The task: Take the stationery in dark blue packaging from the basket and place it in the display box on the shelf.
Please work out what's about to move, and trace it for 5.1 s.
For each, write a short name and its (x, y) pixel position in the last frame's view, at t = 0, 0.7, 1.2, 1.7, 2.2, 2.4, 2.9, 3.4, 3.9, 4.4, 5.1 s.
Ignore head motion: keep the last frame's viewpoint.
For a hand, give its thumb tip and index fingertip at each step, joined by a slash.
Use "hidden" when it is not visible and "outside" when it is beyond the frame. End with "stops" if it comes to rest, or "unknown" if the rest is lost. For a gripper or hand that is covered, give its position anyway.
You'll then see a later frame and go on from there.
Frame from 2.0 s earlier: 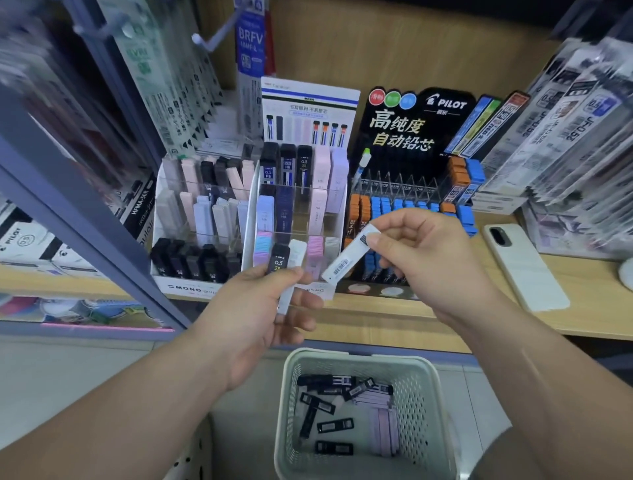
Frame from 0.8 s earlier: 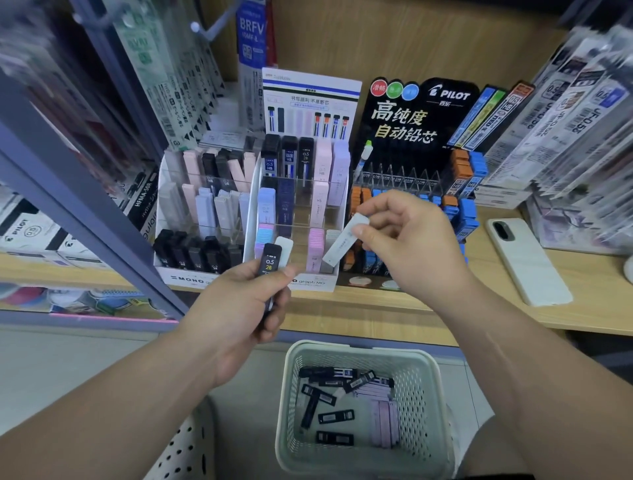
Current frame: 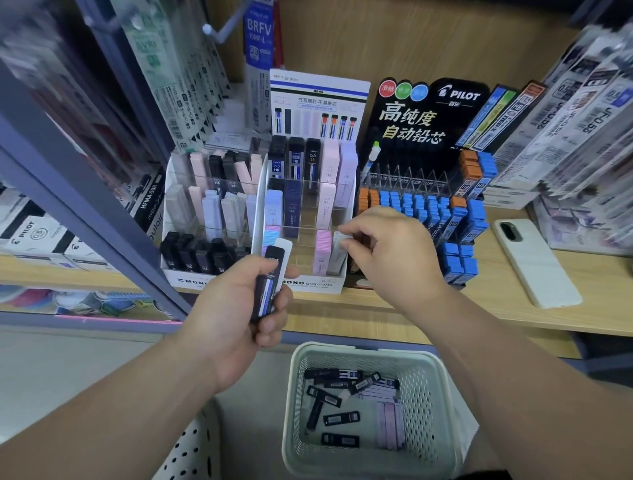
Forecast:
pale gray pencil lead case: (283, 257) (274, 248) (272, 250) (297, 259) (339, 245) (360, 236) (337, 255) stops
dark blue pencil lead case: (267, 283) (275, 281) (278, 281) (306, 288) (331, 302) (302, 289) (272, 274) (287, 257) (318, 211) (318, 140) (313, 156)
left hand: (274, 267)/(297, 275) (281, 263)/(292, 272) (285, 263)/(293, 270) (318, 268)/(324, 270) (334, 300)/(338, 295) (308, 284)/(312, 284) (270, 266)/(277, 265) (283, 252)/(299, 249) (313, 205)/(325, 196) (271, 219)/(265, 177) (272, 219)/(265, 174)
right hand: (344, 239)/(340, 229) (347, 248)/(341, 247) (323, 254)/(335, 244) (322, 256)/(320, 256) (360, 223)/(358, 222) (375, 218)/(373, 209) (343, 253)/(340, 244) (331, 229)/(331, 223) (330, 193)/(334, 178) (334, 118)/(331, 103) (317, 134)/(314, 124)

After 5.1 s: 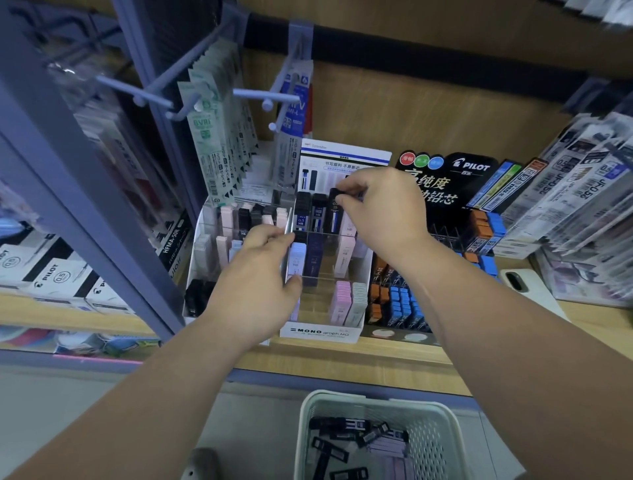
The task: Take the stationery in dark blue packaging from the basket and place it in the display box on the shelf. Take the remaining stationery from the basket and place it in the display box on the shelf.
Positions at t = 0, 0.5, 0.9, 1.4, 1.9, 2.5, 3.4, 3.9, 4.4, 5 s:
dark blue pencil lead case: (334, 212) (332, 217) (333, 216) (343, 229) hidden hidden hidden hidden hidden hidden
bunch of lavender and dark lead cases: (388, 441) (388, 441) (388, 441) (388, 441) (388, 441) (388, 441) (376, 446) stops
left hand: (296, 271)/(290, 228) (300, 272)/(292, 228) (300, 270)/(292, 227) (324, 331)/(320, 300) (308, 454)/(301, 419) (300, 435)/(300, 404) (298, 436)/(297, 406) (299, 436)/(295, 406) (303, 438)/(297, 410) (304, 438)/(299, 409)
right hand: (340, 192)/(336, 183) (343, 195)/(336, 199) (340, 196)/(335, 199) (401, 357)/(400, 358) (390, 468)/(388, 442) (382, 465)/(375, 419) (381, 459)/(381, 425) (378, 459)/(372, 420) (377, 466)/(375, 430) (375, 466)/(373, 440)

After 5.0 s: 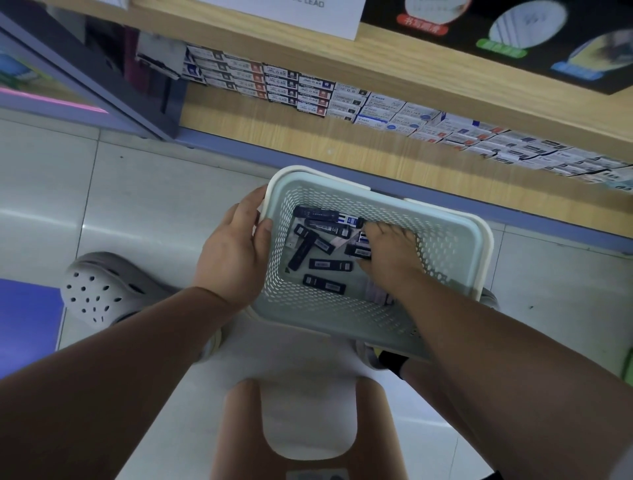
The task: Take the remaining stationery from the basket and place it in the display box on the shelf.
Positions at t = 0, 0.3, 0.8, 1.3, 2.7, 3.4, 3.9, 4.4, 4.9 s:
pale green plastic basket: (368, 260) (366, 261) (378, 272) (370, 266) stops
bunch of lavender and dark lead cases: (361, 245) (361, 248) (459, 256) (521, 300) (502, 297) (523, 303) (514, 300) (455, 272) (425, 268)
bunch of pink and lilac lead cases: (378, 294) (378, 294) (378, 294) (392, 284) (396, 279) (399, 275) (403, 276) (406, 269) (385, 257)
left hand: (264, 220)/(264, 186) (265, 220)/(265, 186) (293, 230)/(283, 193) (393, 281)/(372, 278) (404, 269)/(401, 285) (412, 275)/(406, 272) (420, 277)/(419, 267) (446, 239)/(459, 238) (430, 245)/(443, 236)
right hand: (360, 259)/(365, 236) (352, 260)/(362, 245) (436, 248)/(433, 235) (495, 283)/(485, 280) (482, 283)/(472, 273) (501, 286)/(499, 282) (486, 277)/(481, 266) (434, 246)/(438, 228) (447, 245)/(412, 214)

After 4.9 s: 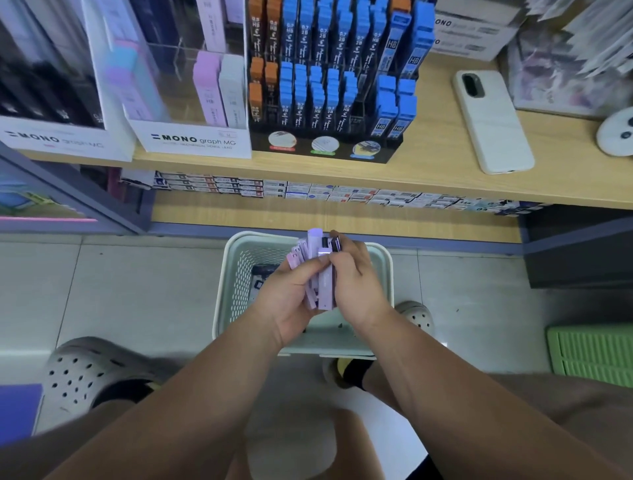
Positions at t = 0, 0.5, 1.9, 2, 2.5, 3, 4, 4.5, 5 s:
bunch of lavender and dark lead cases: (322, 269) (304, 262) outside outside outside outside outside (57, 3) outside
bunch of pink and lilac lead cases: (303, 272) (286, 256) outside outside outside outside outside outside outside
dark blue pencil lead case: hidden (332, 242) outside outside outside outside outside outside outside
lavender pencil lead case: hidden hidden hidden hidden hidden hidden hidden (61, 34) (140, 33)
left hand: (331, 259)/(336, 251) (323, 248)/(327, 237) outside outside outside outside outside outside outside
right hand: (335, 255)/(315, 243) (321, 241)/(311, 232) outside outside outside outside outside outside outside

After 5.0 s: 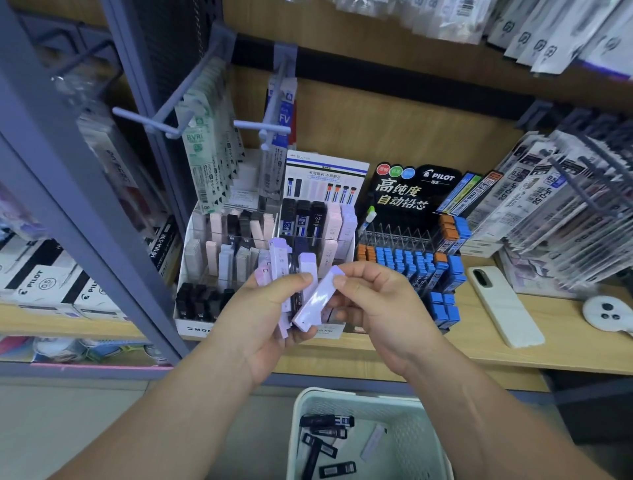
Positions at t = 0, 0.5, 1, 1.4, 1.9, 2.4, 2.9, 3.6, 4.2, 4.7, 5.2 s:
bunch of lavender and dark lead cases: (299, 285) (296, 290) (290, 289) (294, 292) (315, 307) (298, 297) (297, 298) (301, 300) (321, 325) (308, 312) (303, 302)
bunch of pink and lilac lead cases: (275, 278) (274, 281) (265, 279) (269, 282) (291, 293) (277, 286) (274, 287) (278, 289) (303, 305) (286, 297) (279, 288)
lavender pencil lead case: (318, 299) (358, 238) (342, 257) (340, 259) (344, 260) (344, 260) hidden hidden hidden hidden hidden
lavender pencil lead case: (309, 277) (310, 291) (303, 289) (307, 292) (330, 315) (368, 250) (344, 257) (341, 261) (345, 251) hidden hidden
lavender pencil lead case: hidden hidden hidden hidden hidden (288, 285) (287, 283) (289, 285) (322, 296) (363, 240) (341, 261)
lavender pencil lead case: hidden hidden hidden hidden hidden hidden (313, 302) (317, 307) (337, 341) (322, 322) (317, 306)
left hand: (315, 278)/(311, 267) (314, 276)/(308, 264) (307, 275)/(303, 262) (311, 278)/(306, 265) (339, 300)/(333, 285) (320, 284)/(316, 275) (320, 284)/(316, 276) (321, 295)/(317, 280) (347, 326)/(346, 307) (327, 311)/(326, 294) (320, 297)/(322, 281)
right hand: (336, 281)/(330, 278) (370, 227)/(372, 221) (344, 245)/(346, 239) (347, 245)/(348, 242) (333, 280)/(334, 289) (386, 234)/(383, 228) (350, 243)/(349, 234) (345, 250)/(347, 246) (319, 293)/(322, 276) (379, 229)/(375, 221) (346, 255)/(345, 244)

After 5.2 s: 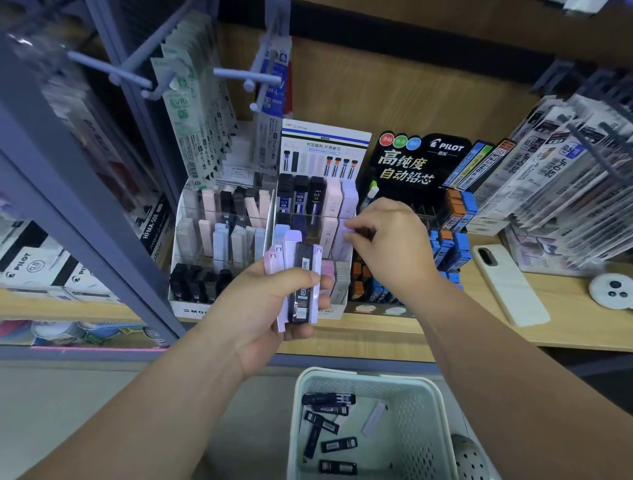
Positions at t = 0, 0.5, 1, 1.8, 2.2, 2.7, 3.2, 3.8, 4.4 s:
bunch of lavender and dark lead cases: (302, 282) (305, 284) (302, 284) (297, 285) (305, 287) (321, 300) (299, 290) (302, 289) (311, 295)
bunch of pink and lilac lead cases: (276, 267) (281, 268) (282, 271) (277, 272) (283, 274) (303, 284) (280, 276) (281, 275) (291, 278)
lavender pencil lead case: (315, 284) (321, 289) (340, 277) (342, 239) (345, 234) (345, 234) hidden hidden hidden
lavender pencil lead case: hidden hidden hidden (295, 259) (304, 262) (325, 275) (366, 219) (345, 245) (345, 225)
left hand: (320, 276)/(321, 260) (325, 280)/(325, 263) (326, 280)/(325, 263) (321, 281)/(316, 270) (331, 283)/(326, 272) (348, 305)/(342, 288) (327, 284)/(321, 274) (326, 286)/(320, 277) (339, 295)/(335, 285)
right hand: (347, 233)/(346, 222) (329, 240)/(334, 239) (350, 256)/(346, 245) (348, 241)/(347, 229) (350, 231)/(352, 219) (329, 261)/(332, 258) (379, 206)/(380, 201) (348, 244)/(354, 235) (321, 251)/(326, 249)

